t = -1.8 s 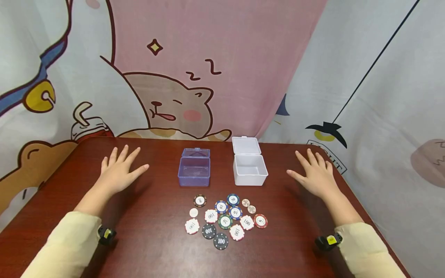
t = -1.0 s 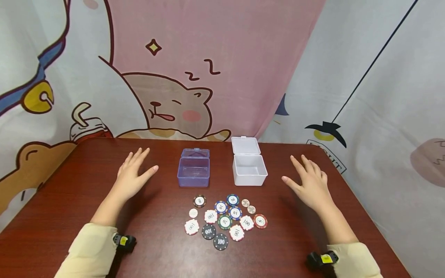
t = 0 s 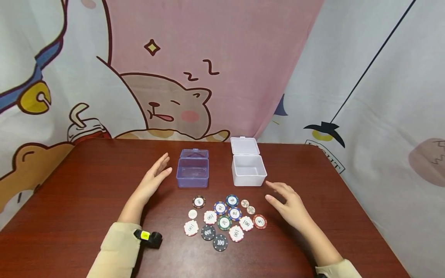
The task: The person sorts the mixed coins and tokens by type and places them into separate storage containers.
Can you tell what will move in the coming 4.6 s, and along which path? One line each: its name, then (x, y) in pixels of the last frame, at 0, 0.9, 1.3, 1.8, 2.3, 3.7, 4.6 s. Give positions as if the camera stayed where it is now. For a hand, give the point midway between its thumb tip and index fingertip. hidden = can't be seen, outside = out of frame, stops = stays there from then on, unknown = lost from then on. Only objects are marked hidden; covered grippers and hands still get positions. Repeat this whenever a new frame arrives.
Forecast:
silver coin: (250, 210) (250, 210) (251, 209) (251, 209) (252, 210) (222, 193) (205, 175)
left hand: (174, 161) (181, 165) (184, 167) unknown
right hand: (272, 190) (256, 208) (255, 211) (255, 211) (257, 209) (229, 191) (212, 172)

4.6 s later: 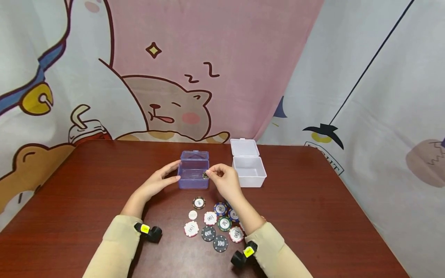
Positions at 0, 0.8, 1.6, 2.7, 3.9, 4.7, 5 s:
silver coin: (205, 176) (200, 166) (201, 168) (204, 179) stops
right hand: (212, 173) (207, 163) (208, 166) (211, 169) (230, 190) (248, 199) (249, 202)

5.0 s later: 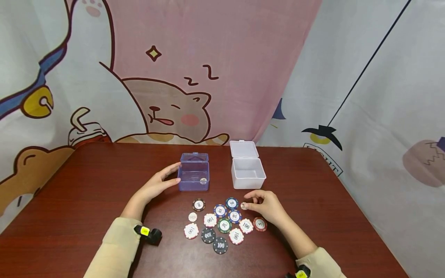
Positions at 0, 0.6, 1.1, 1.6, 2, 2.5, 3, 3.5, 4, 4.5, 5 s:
silver coin: (244, 205) (244, 206) (244, 206) (243, 207) (239, 205) (226, 200) (215, 192) (205, 184) (201, 174) (200, 168) (200, 167)
right hand: (249, 203) (248, 207) (249, 208) (250, 206) (246, 204) (233, 199) (222, 191) (213, 184) (208, 173) (207, 167) (207, 166)

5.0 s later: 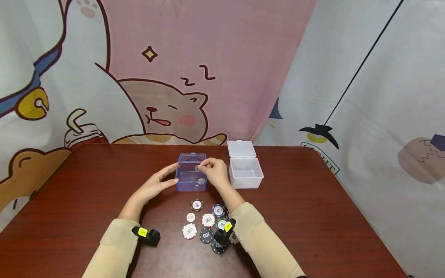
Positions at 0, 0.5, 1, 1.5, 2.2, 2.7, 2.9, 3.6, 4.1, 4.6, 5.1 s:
right hand: (204, 166) (204, 167) (202, 167) (201, 175) (197, 192) (196, 204) (195, 208) (194, 217) (195, 218) (196, 215) (198, 209)

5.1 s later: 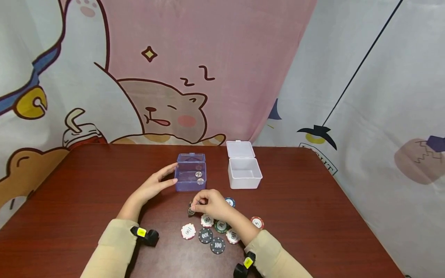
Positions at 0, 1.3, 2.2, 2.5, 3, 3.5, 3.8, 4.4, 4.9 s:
silver coin: (191, 212) (193, 174) (193, 168) (192, 168) (195, 174) stops
right hand: (196, 209) (201, 173) (200, 166) (199, 167) (198, 165) (201, 163) (202, 161) (219, 158) (247, 151)

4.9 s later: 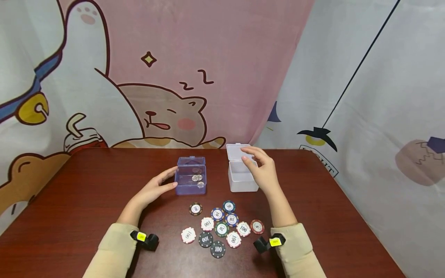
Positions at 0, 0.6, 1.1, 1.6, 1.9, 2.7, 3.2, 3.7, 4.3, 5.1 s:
right hand: (247, 154) (266, 162) (269, 168) (266, 171) stops

